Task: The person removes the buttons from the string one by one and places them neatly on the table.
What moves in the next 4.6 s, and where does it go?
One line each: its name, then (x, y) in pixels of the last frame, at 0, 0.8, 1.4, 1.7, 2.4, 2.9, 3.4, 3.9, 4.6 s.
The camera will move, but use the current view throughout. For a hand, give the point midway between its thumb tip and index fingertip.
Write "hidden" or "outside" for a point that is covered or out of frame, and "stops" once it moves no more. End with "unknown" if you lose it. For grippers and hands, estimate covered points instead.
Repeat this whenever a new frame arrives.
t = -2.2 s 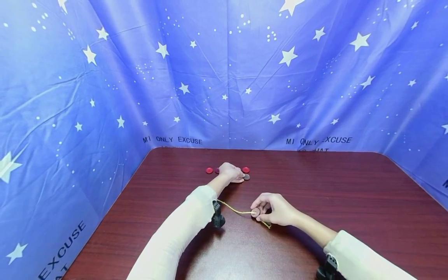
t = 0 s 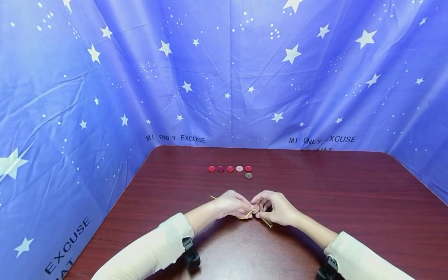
yellow string: (243, 218) (240, 218) (251, 207) (249, 205) (244, 203) (241, 203) (239, 202) stops
pink button: (255, 209) (252, 207) (248, 206) (245, 205) (238, 202) (233, 201) (229, 200) (224, 200) (217, 197)
left hand: (258, 211) (257, 210) (253, 206) (250, 204) (243, 201) (238, 200) (233, 199) (228, 199) (221, 196)

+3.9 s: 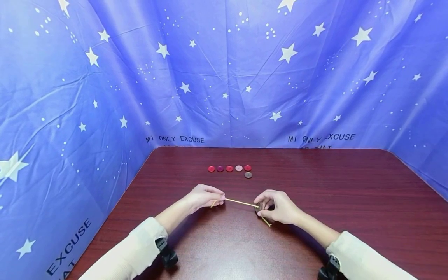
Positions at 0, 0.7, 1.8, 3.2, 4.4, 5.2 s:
pink button: (223, 199) (216, 197) (203, 192) hidden (237, 175) (238, 175)
left hand: (227, 198) (220, 195) (206, 190) (213, 178) (239, 173) (239, 173)

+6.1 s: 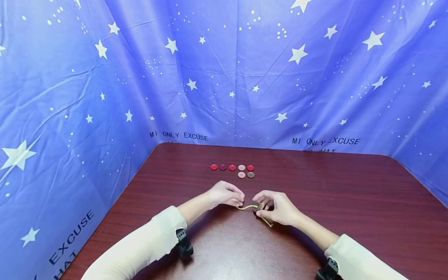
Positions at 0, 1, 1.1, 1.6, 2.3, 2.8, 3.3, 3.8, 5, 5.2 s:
yellow string: (242, 208) (250, 213) (250, 213) (245, 215) (244, 215) (241, 214) (241, 212) (242, 210) (240, 202) (238, 201)
brown button: (257, 208) hidden hidden (252, 206) (248, 205) (246, 205) (246, 205) (245, 204) (231, 199) (226, 197)
left hand: (248, 199) (261, 209) (261, 209) (256, 207) (253, 205) (251, 205) (251, 205) (251, 203) (235, 198) (231, 197)

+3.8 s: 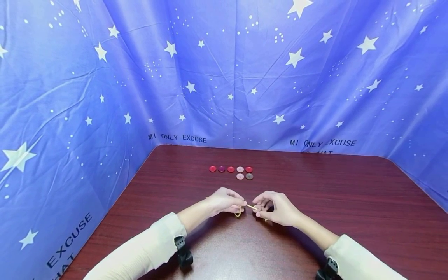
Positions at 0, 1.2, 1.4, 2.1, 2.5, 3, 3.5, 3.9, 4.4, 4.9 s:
yellow string: (241, 211) (239, 203) (237, 202) (235, 201) (233, 199) (232, 198) (232, 198) (232, 198) (233, 205) (234, 204)
brown button: (244, 205) (229, 200) (225, 198) (216, 196) (212, 194) (208, 192) (203, 189) (199, 187) (194, 187) (193, 185)
left hand: (249, 204) (234, 199) (230, 198) (221, 194) (216, 192) (211, 189) (206, 187) (201, 185) stops

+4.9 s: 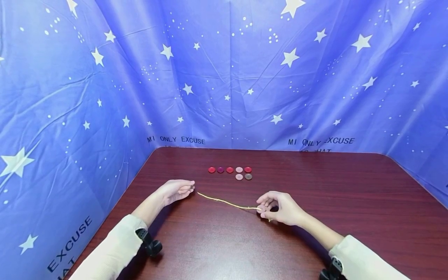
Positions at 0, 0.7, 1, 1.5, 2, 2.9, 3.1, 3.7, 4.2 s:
yellow string: (232, 205) (233, 205) (233, 206) (233, 205) (233, 205) (233, 205) (233, 205) (235, 205) (247, 211)
brown button: (192, 187) (206, 182) (215, 177) (223, 176) (229, 177) stops
left hand: (197, 185) (207, 181) (216, 176) (224, 175) (230, 175) (232, 175) (230, 174) (239, 190) (252, 204)

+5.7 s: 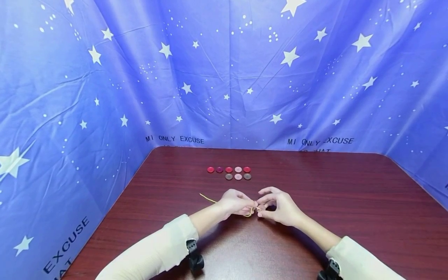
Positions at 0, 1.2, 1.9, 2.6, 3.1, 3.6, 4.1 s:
yellow string: (247, 215) (243, 207) (241, 202) (238, 200) stops
pink button: (255, 205) (246, 202) (234, 199) (225, 195) (221, 194) (218, 194) (213, 193)
left hand: (259, 206) (251, 202) (239, 199) (230, 195) (226, 194) (221, 194) (216, 193)

